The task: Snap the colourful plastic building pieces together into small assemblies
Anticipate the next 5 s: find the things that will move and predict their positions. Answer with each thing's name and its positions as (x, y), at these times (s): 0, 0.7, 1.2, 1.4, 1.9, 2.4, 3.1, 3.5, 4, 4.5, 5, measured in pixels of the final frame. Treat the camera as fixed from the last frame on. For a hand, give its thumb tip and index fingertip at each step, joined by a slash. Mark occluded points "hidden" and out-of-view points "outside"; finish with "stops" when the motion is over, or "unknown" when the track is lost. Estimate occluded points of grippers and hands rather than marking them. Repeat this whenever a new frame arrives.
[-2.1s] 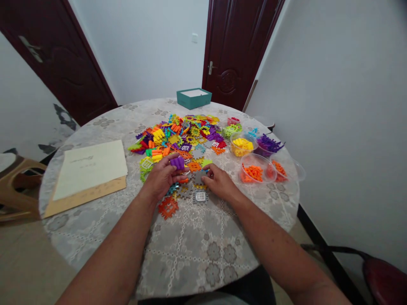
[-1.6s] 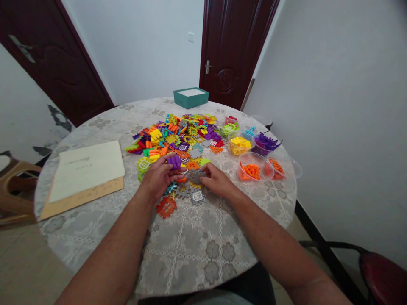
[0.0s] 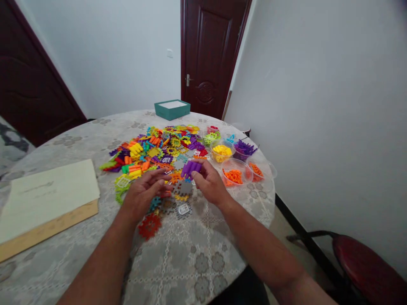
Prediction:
stack of grey gear pieces: (182, 188) (182, 188) (182, 188) (182, 188) (185, 187) (167, 182) (169, 186) (177, 189) (152, 177) (158, 179) (172, 189)
left hand: (167, 181)/(167, 172) (151, 176)/(151, 173) (152, 178)/(152, 174) (154, 178)/(155, 176) (163, 178)/(164, 175) (163, 180)/(166, 176) (168, 182)/(171, 179) (175, 188)/(179, 180) (148, 178)/(148, 174) (153, 179)/(153, 172) (168, 186)/(172, 179)
right hand: (195, 172)/(193, 163) (255, 146)/(255, 143) (241, 153)/(236, 151) (200, 183)/(197, 180) (188, 184)/(189, 183) (188, 185)/(190, 182) (182, 187)/(181, 183) (180, 187)/(180, 183) (170, 215)/(170, 206) (181, 199)/(177, 192) (179, 195)/(173, 185)

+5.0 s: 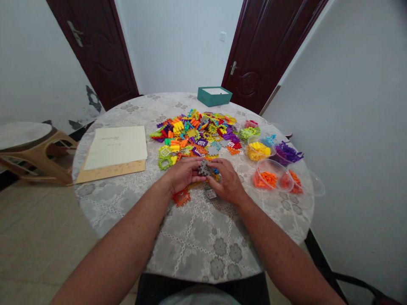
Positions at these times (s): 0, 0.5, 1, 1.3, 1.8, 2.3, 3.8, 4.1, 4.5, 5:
stack of grey gear pieces: (204, 169) (196, 158) (190, 154) (190, 154) (192, 154) (201, 155) (199, 160) (200, 160) (201, 160) (195, 154)
left hand: (203, 165)/(207, 159) (196, 159)/(196, 151) (190, 155)/(187, 149) (190, 155)/(187, 149) (191, 155)/(190, 149) (200, 158)/(198, 147) unknown
right hand: (211, 176)/(208, 166) (217, 162)/(216, 155) (210, 153)/(217, 150) (209, 152)/(218, 149) (210, 148)/(216, 144) (196, 161)/(204, 152) (197, 169)/(199, 153) (199, 169)/(199, 152) (200, 169)/(202, 151) (226, 146)/(222, 142)

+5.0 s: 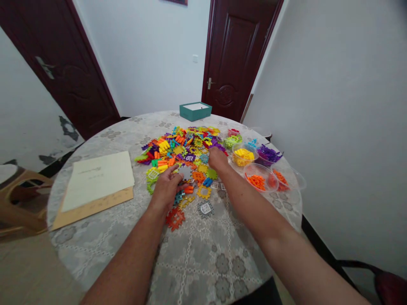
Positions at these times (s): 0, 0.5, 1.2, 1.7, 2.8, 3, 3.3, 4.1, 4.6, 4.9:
stack of grey gear pieces: (184, 172) (184, 171) (190, 178) (199, 171) (232, 171) (232, 172) (234, 173) (238, 172) stops
left hand: (184, 174)/(180, 165) (182, 173)/(179, 164) (189, 175)/(189, 166) (200, 172)/(196, 162) (232, 167)/(230, 164) (231, 168)/(230, 168) (235, 170)/(234, 172) (223, 171)/(222, 169) (164, 167)/(164, 163) (172, 170)/(174, 168)
right hand: (213, 158)/(210, 154) (209, 160)/(211, 154) (197, 187)/(188, 174) (213, 203)/(213, 204) (253, 209)/(254, 210) (251, 208)/(254, 210) (251, 208)/(253, 209) (235, 203)/(239, 210) (226, 189)/(220, 184) (219, 178)/(216, 167)

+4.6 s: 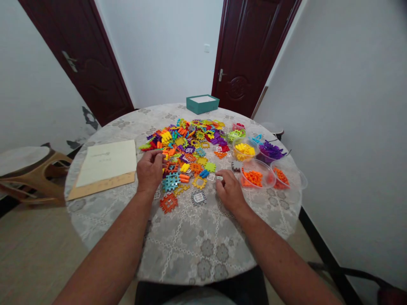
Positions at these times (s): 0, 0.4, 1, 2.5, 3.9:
stack of lime green gear pieces: (211, 167) (211, 167) (208, 164) (135, 151) (167, 161)
left hand: (161, 156)/(162, 152) (168, 159)/(171, 157) (175, 162)/(178, 159) (128, 149)/(137, 152) (164, 160)/(167, 155)
right hand: (220, 182)/(215, 176) (216, 171)/(214, 160) (212, 166)/(210, 162) (193, 173)/(189, 168) (182, 160)/(181, 162)

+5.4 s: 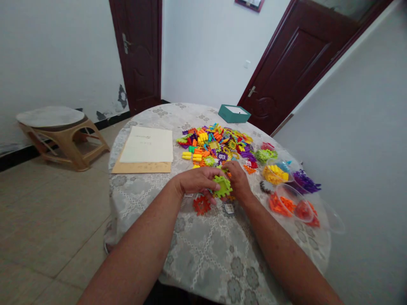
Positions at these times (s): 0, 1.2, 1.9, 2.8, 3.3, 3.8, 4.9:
stack of lime green gear pieces: (222, 186) (210, 165) (218, 175) (195, 157) (197, 159) (201, 161) (193, 156)
left hand: (223, 190)/(227, 184) (208, 163)/(210, 160) (222, 170)/(224, 169) (194, 154)/(191, 148) (197, 155)/(194, 149) (199, 151)/(201, 152) (191, 152)/(191, 148)
right hand: (226, 174)/(221, 171) (223, 188)/(224, 177) (227, 178)/(221, 173) (211, 166)/(210, 161) (222, 159)/(220, 161) (221, 159)/(219, 161) (211, 166)/(209, 159)

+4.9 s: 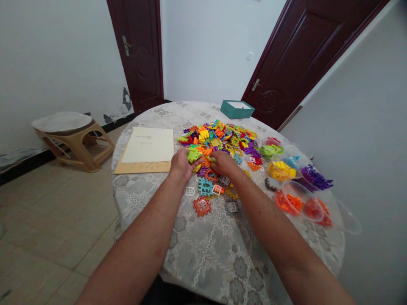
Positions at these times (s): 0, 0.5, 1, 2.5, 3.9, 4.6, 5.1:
stack of lime green gear pieces: (193, 154) (196, 155) (202, 160) (219, 169) (223, 170) (251, 153) (281, 143)
left hand: (191, 151)/(191, 146) (194, 152)/(194, 147) (201, 156)/(201, 150) (222, 165)/(218, 152) (226, 164)/(222, 169) (207, 152)/(208, 155) (203, 152)/(202, 154)
right hand: (213, 163)/(210, 157) (221, 156)/(219, 151) (236, 163)/(235, 158) (222, 169)/(222, 161) (220, 174)/(222, 158) (256, 155)/(256, 147) (285, 141)/(288, 139)

